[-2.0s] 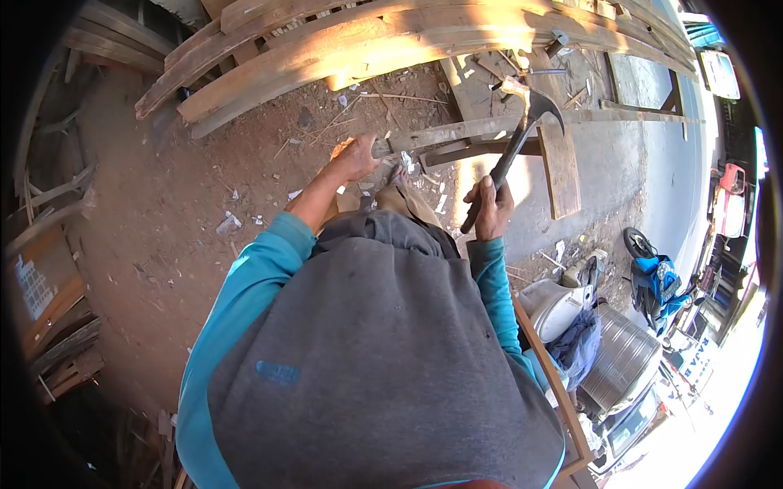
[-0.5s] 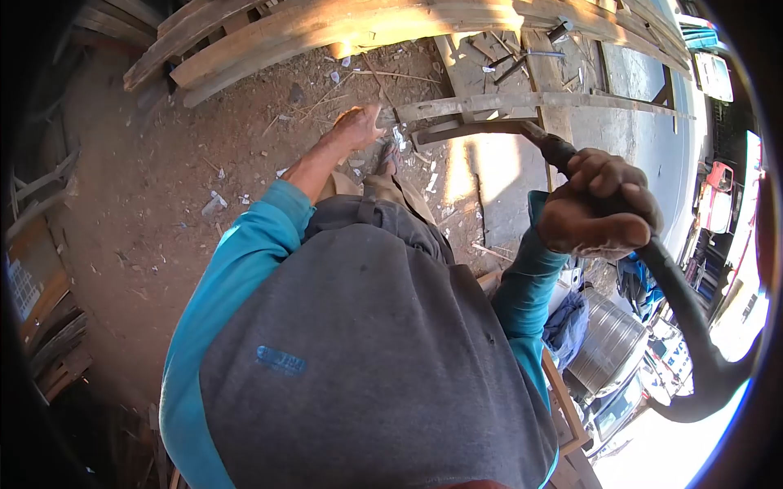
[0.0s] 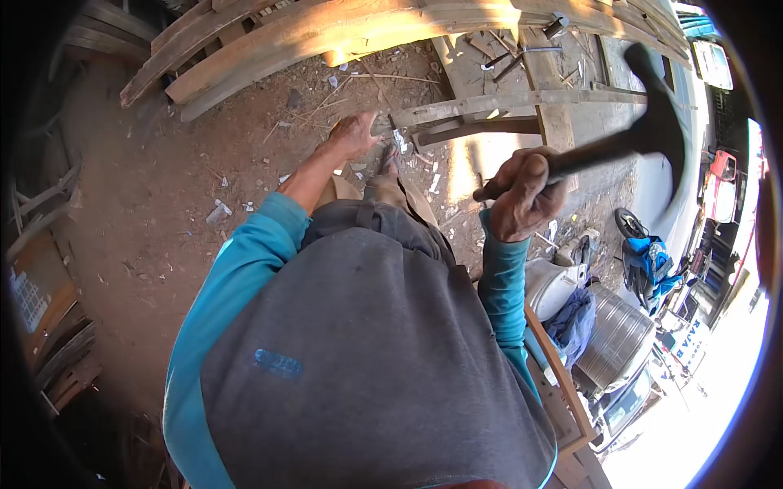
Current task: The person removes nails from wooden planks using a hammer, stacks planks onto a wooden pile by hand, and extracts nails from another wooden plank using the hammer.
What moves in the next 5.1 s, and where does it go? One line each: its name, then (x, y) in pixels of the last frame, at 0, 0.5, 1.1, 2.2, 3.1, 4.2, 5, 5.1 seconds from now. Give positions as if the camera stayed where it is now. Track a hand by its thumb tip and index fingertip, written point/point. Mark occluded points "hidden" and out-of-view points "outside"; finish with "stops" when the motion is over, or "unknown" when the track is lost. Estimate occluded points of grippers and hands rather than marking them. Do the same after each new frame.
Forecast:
black claw hammer: (599, 152) (454, 141) (567, 158) stops
small wooden block: (380, 123) (404, 121) (334, 220) (457, 261) (612, 231) (583, 155) stops
left hand: (383, 140)/(376, 116) (383, 144)/(371, 105) (318, 182)/(324, 190) (457, 229)/(452, 225) (614, 222)/(604, 211) (584, 160)/(582, 150) (634, 118)/(638, 102) (641, 111)/(644, 96)
right hand: (529, 160)/(517, 158) (453, 171)/(463, 172) (564, 170)/(570, 170) (534, 213)/(531, 198) (617, 243)/(615, 232) (626, 189)/(623, 186) (651, 142)/(647, 139) (652, 141)/(648, 139)

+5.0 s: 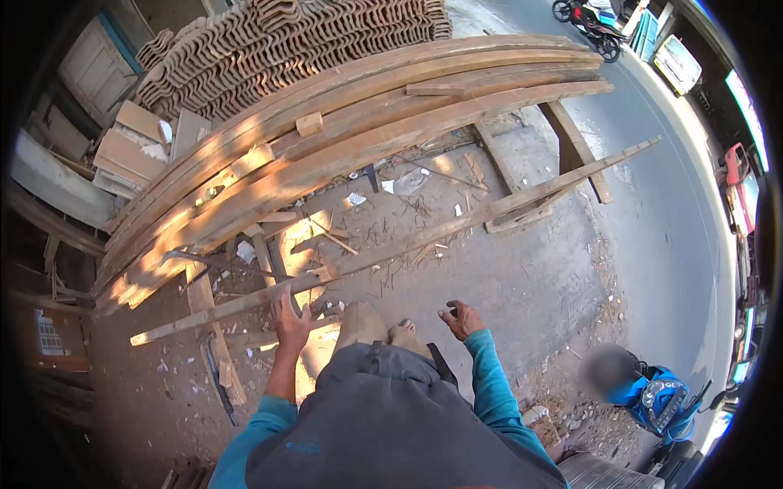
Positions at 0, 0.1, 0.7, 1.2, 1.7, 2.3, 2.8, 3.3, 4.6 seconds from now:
long weathered wooden plank: (361, 260) (361, 260) (361, 260) (361, 260) (390, 256) (365, 205) (288, 143) (299, 84) (303, 130)
left hand: (306, 308)/(287, 285) (319, 291)/(303, 265) (370, 271)/(361, 253) (344, 240)/(336, 242) (320, 264)/(328, 277) (265, 227)/(268, 226) (210, 175)/(213, 174) (186, 144)/(194, 147) (282, 143)/(274, 137)
right hand: (441, 313)/(451, 305) (450, 309)/(460, 302) (443, 297)/(450, 300) (519, 202)/(529, 216) (519, 191)/(518, 201) (518, 154)/(509, 157) (458, 85)/(443, 89) (383, 50)/(375, 56) (404, 125)/(414, 114)

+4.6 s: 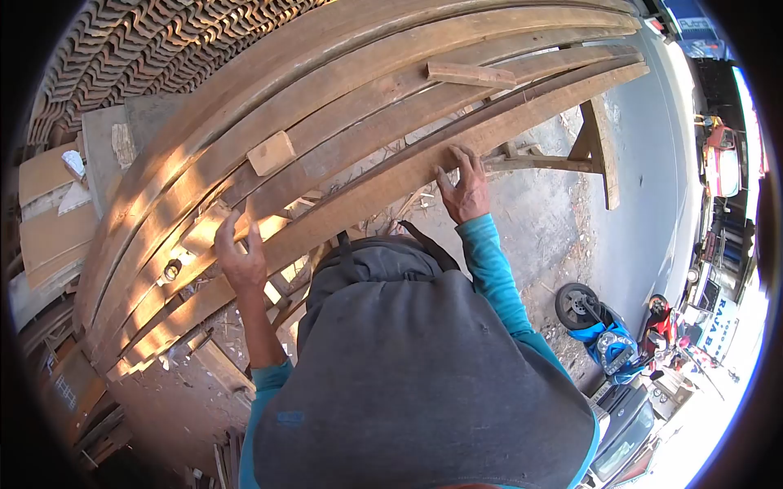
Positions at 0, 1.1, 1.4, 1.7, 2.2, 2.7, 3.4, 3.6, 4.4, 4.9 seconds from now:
black claw hammer: (260, 415) (260, 415) (260, 415) (260, 415) (260, 415) (260, 415) (260, 415) (260, 415) (254, 404) (241, 398)
long orange-brown wooden plank: (373, 193) (297, 228) (294, 229) (297, 236) (305, 235) (346, 280) (389, 269) (384, 268) (353, 254) (353, 254)
left hand: (249, 226)/(231, 214) (228, 282)/(241, 285) (220, 288)/(235, 287) (220, 286)/(231, 282) (219, 289)/(228, 283) (269, 343)/(268, 333) (299, 342)/(299, 328) (298, 340)/(302, 325) (271, 411)/(263, 413) (250, 404)/(233, 408)
right hand: (440, 171)/(455, 148) (400, 202)/(376, 160) (396, 199)/(381, 172) (397, 206)/(384, 177) (418, 209)/(406, 183) (445, 257)/(439, 239) (446, 265)/(446, 249) (443, 267)/(445, 249) (423, 330)/(432, 314) (444, 341)/(452, 328)

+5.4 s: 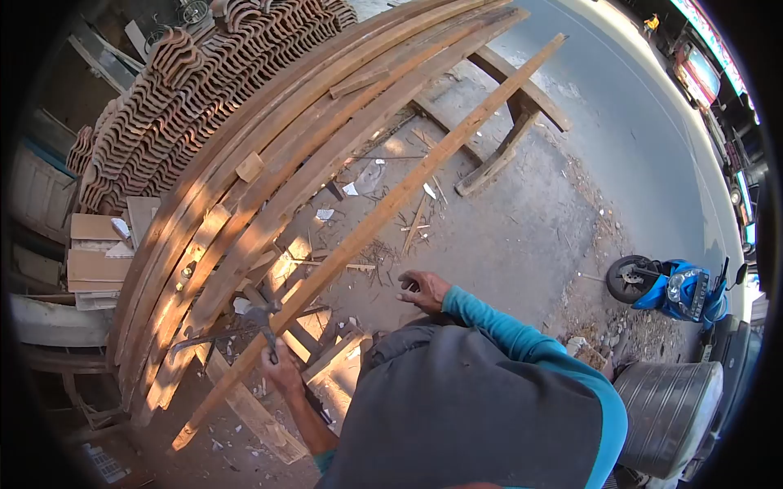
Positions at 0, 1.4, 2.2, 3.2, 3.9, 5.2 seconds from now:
black claw hammer: (274, 348) (585, 135) (516, 120) (518, 136) (514, 141) (510, 144)
long orange-brown wooden plank: (343, 254) (411, 200) (406, 196) (399, 192) (404, 184) (408, 180)
left hand: (278, 343)/(281, 355) (432, 179)/(414, 170) (435, 175)/(414, 166) (438, 176)/(413, 171) (437, 169)/(415, 168) (433, 169)/(409, 167)
right hand: (401, 297)/(405, 279) (567, 138)/(565, 142) (514, 132)/(520, 140) (514, 140)/(517, 150) (509, 148)/(516, 157) (511, 147)/(516, 151)

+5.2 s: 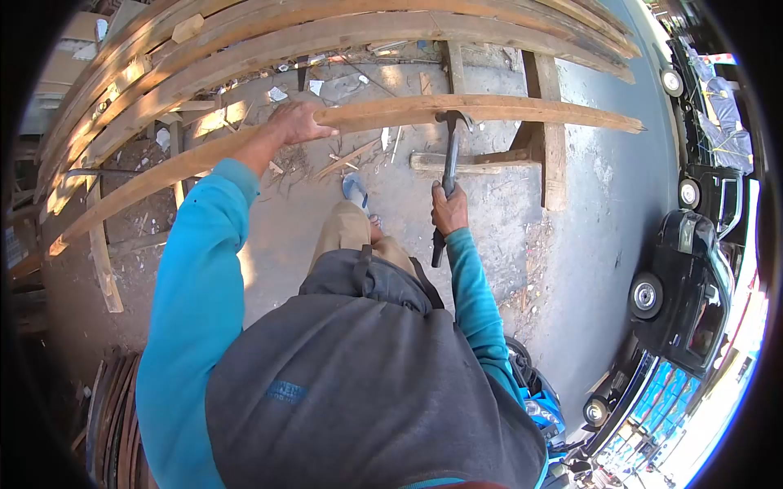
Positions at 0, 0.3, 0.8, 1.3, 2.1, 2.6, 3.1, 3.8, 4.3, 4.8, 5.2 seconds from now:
black claw hammer: (449, 174) (609, 173) (434, 188) (440, 224) (454, 228) (471, 224) (624, 240) (639, 293) (506, 184) (495, 202) (522, 199)
long orange-brown wooden plank: (349, 117) (350, 117) (363, 115) (390, 115) (394, 143) (376, 147) (360, 169) (359, 168) (362, 168) (363, 145) (361, 138)
left hand: (334, 134)/(320, 112) (334, 135)/(317, 116) (334, 132)/(321, 106) (339, 139)/(325, 115) (334, 170)/(323, 127) (335, 168)/(315, 138) (332, 189)/(322, 166) (333, 188)/(322, 166) (336, 186)/(325, 165) (334, 171)/(324, 132) (315, 162)/(322, 119)
right hand: (446, 179)/(453, 186) (572, 170)/(558, 174) (424, 212)/(432, 219) (432, 238)/(434, 251) (446, 238)/(444, 251) (463, 240)/(463, 251) (570, 239)/(562, 227) (603, 270)/(593, 240) (485, 214)/(491, 223) (477, 230)/(478, 242) (502, 223)/(501, 235)

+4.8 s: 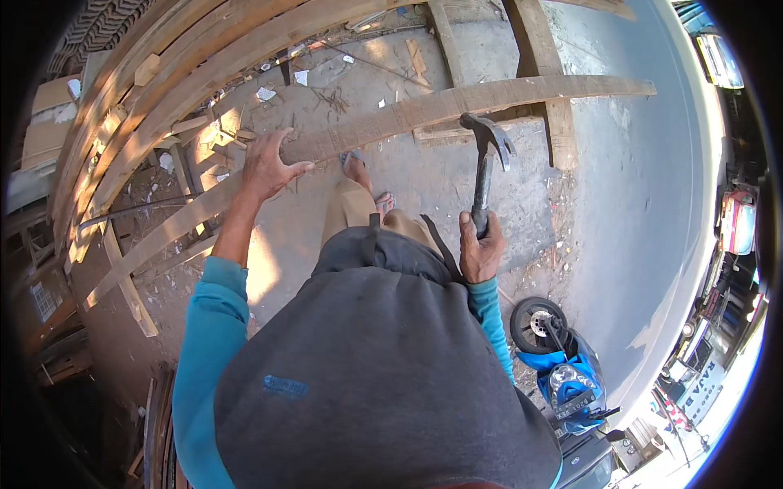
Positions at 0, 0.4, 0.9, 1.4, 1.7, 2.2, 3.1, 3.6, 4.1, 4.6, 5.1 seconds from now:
black claw hammer: (485, 177) (514, 170) (509, 213) (446, 176) (496, 184) (549, 187) (447, 280) hidden hidden hidden hidden
long orange-brown wooden plank: (330, 142) (327, 134) (318, 128) (325, 142) (322, 142) (322, 140) (342, 141) (414, 65) stops
left hand: (311, 173)/(293, 136) (295, 164)/(291, 122) (282, 150)/(294, 119) (276, 146)/(288, 127) (276, 147)/(282, 137) (278, 146)/(278, 140) (294, 127)/(293, 104) (513, 111)/(518, 85) (558, 186)/(562, 164) (609, 171)/(608, 154) (614, 174)/(611, 158)
right hand: (466, 213)/(472, 224) (493, 203)/(496, 214) (460, 181)/(467, 181) (435, 172)/(446, 170) (436, 148)/(449, 153) (452, 129)/(466, 128) (438, 276)/(439, 297) unknown

